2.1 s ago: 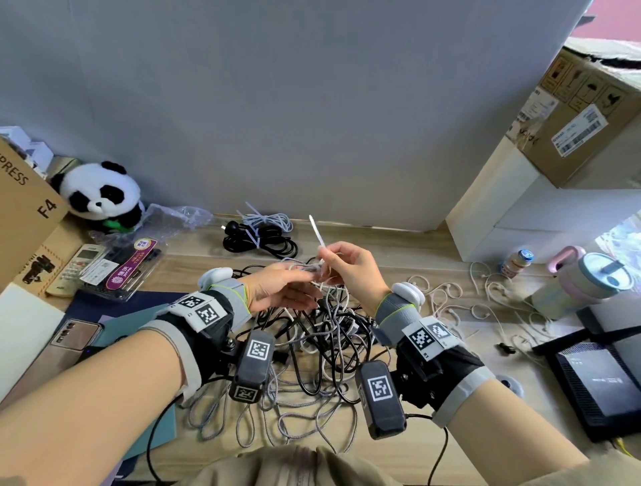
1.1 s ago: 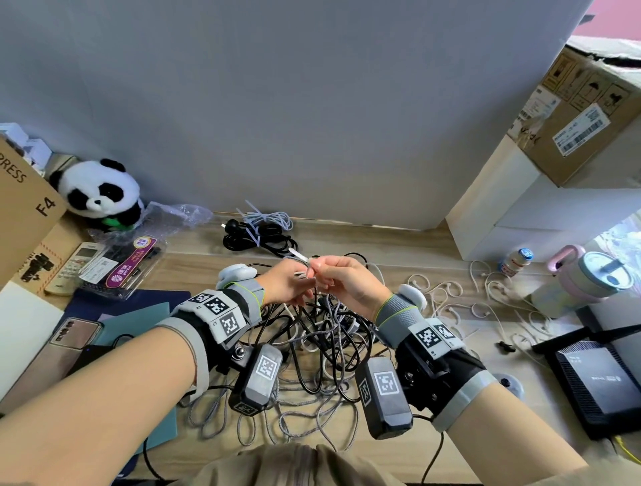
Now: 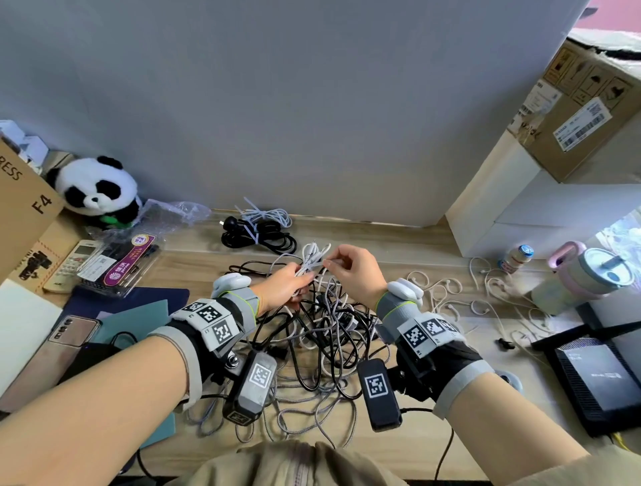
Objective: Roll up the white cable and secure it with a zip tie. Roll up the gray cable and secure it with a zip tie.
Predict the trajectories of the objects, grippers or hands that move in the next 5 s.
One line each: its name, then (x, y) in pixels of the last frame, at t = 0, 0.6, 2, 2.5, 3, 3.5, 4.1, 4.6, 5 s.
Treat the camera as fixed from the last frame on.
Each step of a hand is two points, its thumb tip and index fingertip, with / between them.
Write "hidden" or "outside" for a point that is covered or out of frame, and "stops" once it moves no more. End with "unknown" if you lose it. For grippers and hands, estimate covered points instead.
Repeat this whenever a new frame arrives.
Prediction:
small coiled white cable: (309, 261) (307, 258) (312, 253) (298, 274) (314, 298) (307, 284) (258, 234) (253, 247) (256, 244)
white zip tie: (322, 260) (319, 258) (318, 253) (301, 272) (316, 282) (317, 274) (242, 228) (240, 243) (237, 238)
left hand: (315, 273)/(308, 278) (314, 278)/(304, 278) (309, 261)/(311, 272) (310, 289)/(307, 292) (302, 305)/(306, 306) (296, 287)/(306, 283) (247, 241)/(247, 231) (238, 256)/(241, 249) (244, 253)/(253, 246)
right hand: (325, 261)/(326, 267) (325, 259)/(324, 265) (314, 258)/(314, 269) (298, 269)/(299, 270) (310, 268)/(316, 272) (327, 250)/(322, 258) (274, 242)/(276, 241) (279, 257)/(275, 261) (305, 262)/(291, 258)

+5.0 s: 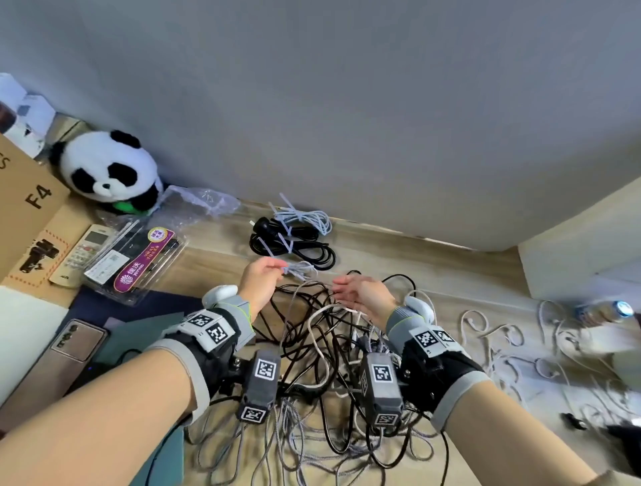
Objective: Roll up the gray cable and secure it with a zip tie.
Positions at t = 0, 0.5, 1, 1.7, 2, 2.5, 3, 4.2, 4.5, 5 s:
small coiled white cable: (294, 269) (283, 284) stops
long white cable: (314, 326) (339, 298) (396, 316) (422, 345) (406, 354) (333, 340) (349, 352) hidden hidden hidden
gray braided cable: (298, 441) (298, 441) (298, 441) (298, 441) (298, 441) (298, 441) (324, 434) (444, 239) (375, 266) (374, 273)
left hand: (277, 273)/(288, 266) (316, 307)/(332, 307) (361, 330)/(363, 297) (358, 288)/(354, 304) (379, 331)/(370, 297) (326, 278)/(328, 308) (317, 296)/(323, 294) (318, 262)/(313, 298) (375, 249)/(375, 288) (359, 207)/(362, 253)
right hand: (349, 293)/(333, 287) (346, 299)/(342, 315) (391, 242)/(372, 254) (473, 230)/(445, 256) (445, 249)/(423, 274) (379, 347)/(386, 367) (368, 379)/(373, 396) (538, 249)/(547, 299) (389, 334)/(377, 355) (350, 363)/(362, 415)

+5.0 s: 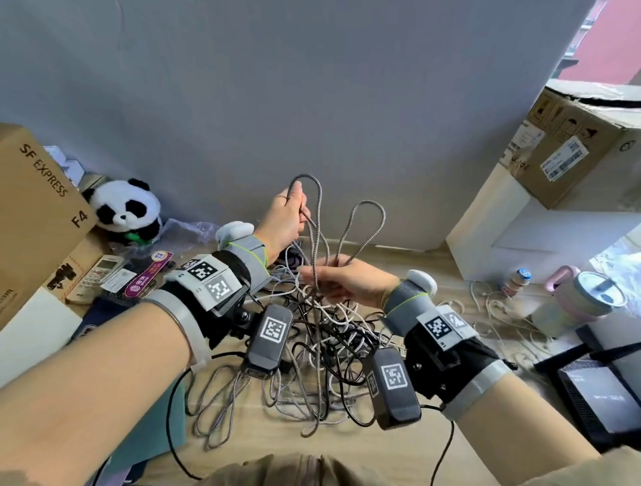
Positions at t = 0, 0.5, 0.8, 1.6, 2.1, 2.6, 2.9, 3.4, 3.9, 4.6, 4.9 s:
gray braided cable: (320, 240) (374, 168) (391, 164) (351, 196) (436, 118) (334, 225) (373, 184) (413, 138) (331, 221) (401, 148) (386, 197)
left hand: (296, 181)/(300, 204) (342, 292)/(343, 295) (311, 231)/(312, 259) (295, 187)/(311, 218) (314, 246)/(300, 289) (291, 162)/(296, 203) (301, 209)/(312, 225) (302, 275)/(299, 302) (292, 185)/(295, 208) (319, 236)/(303, 219) (286, 225)/(298, 249)
right hand: (301, 269)/(307, 286) (366, 145)/(361, 161) (392, 141)/(388, 158) (329, 197)/(340, 208) (432, 95)/(433, 124) (306, 247)/(312, 259) (341, 183)/(355, 198) (391, 122)/(398, 147) (315, 224)/(301, 239) (376, 134)/(388, 144) (376, 208)/(379, 207)

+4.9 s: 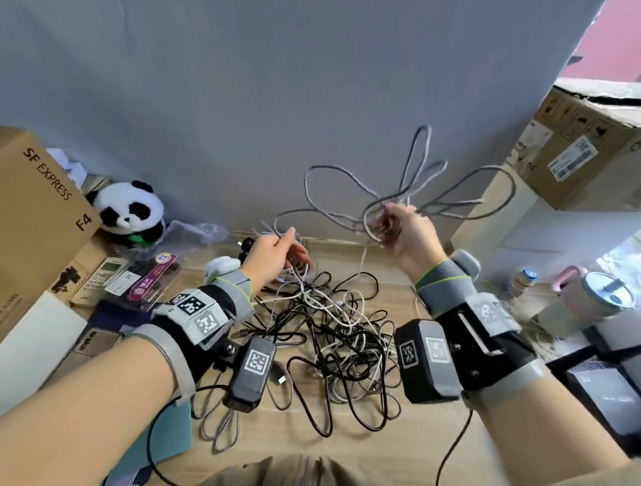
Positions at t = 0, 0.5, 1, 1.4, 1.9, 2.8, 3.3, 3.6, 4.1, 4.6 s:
gray braided cable: (396, 200) (319, 263) (305, 261) (292, 260) (287, 259) (306, 235) (314, 238) (327, 234) (327, 242) (296, 223)
left hand: (293, 228)/(305, 253) (282, 212)/(289, 241) (287, 215)/(298, 230) (291, 239)/(300, 251) (299, 249)/(283, 255) (308, 247)/(309, 261) (310, 249)/(301, 251) (321, 234)/(307, 239) (338, 249)/(330, 264) (310, 202)/(311, 220)
right hand: (383, 211)/(387, 210) (356, 274)/(363, 265) (294, 281)/(297, 294) (292, 306)/(290, 304) (329, 275)/(332, 280) (326, 239)/(329, 244) (329, 233)/(361, 250) (342, 227)/(373, 240) (355, 205)/(348, 216) (317, 239)/(288, 269)

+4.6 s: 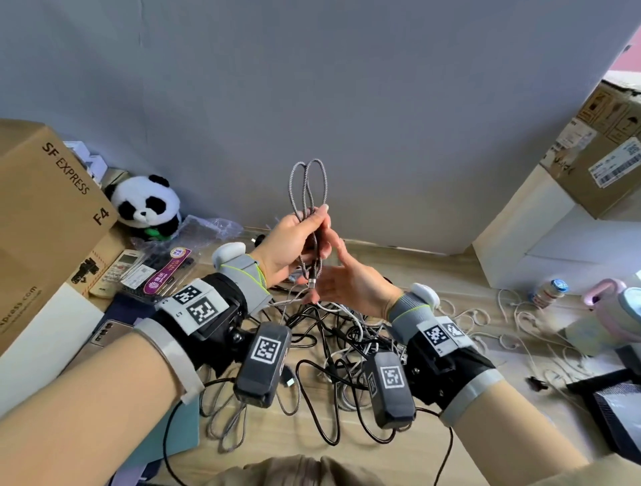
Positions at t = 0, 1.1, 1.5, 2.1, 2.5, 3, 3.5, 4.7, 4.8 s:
gray braided cable: (309, 225) (312, 233) (329, 253) (335, 240) (300, 220) (318, 245) (334, 241) (344, 250) (346, 250)
left hand: (324, 205)/(325, 224) (321, 222)/(316, 243) (349, 261)/(321, 266) (348, 242)/(342, 271) (313, 200)/(307, 229) (335, 244)/(310, 265) (349, 248)/(343, 272) (367, 279)/(351, 279) (368, 279)/(348, 281)
right hand: (331, 242)/(299, 272) (364, 226)/(371, 241) (360, 228)/(373, 233) (366, 217)/(337, 240) (338, 277)/(354, 298) (377, 217)/(391, 243) (370, 220)/(343, 234) (377, 219)/(388, 239) (378, 219)/(385, 235)

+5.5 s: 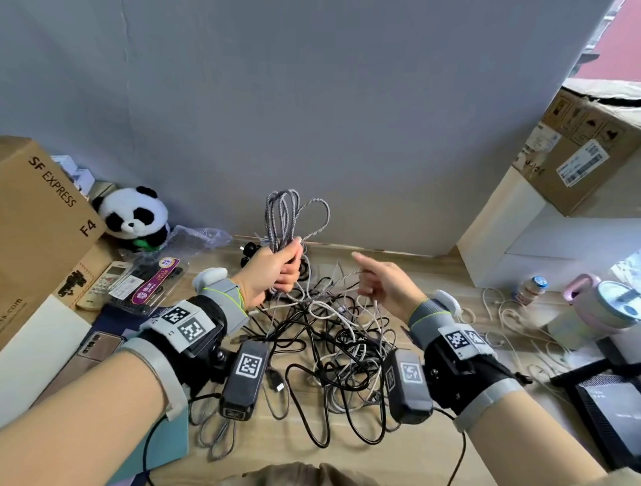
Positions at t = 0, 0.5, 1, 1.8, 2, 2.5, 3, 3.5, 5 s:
gray braided cable: (285, 238) (333, 255) (296, 238) (327, 255) (335, 260) (298, 238) (294, 253) (315, 257) (316, 257)
left hand: (301, 239)/(293, 260) (356, 288)/(337, 287) (316, 238)/(321, 261) (351, 271)/(324, 284) (357, 285)/(345, 297) (318, 238)/(316, 263) (312, 262)/(305, 283) (339, 283)/(321, 292) (345, 276)/(320, 285)
right hand: (353, 253)/(372, 281) (374, 217)/(374, 236) (339, 257)/(329, 290) (370, 214)/(383, 241) (363, 214)/(366, 235) (335, 260)/(329, 296) (357, 239)/(374, 264) (363, 209)/(359, 242) (359, 220)/(364, 248)

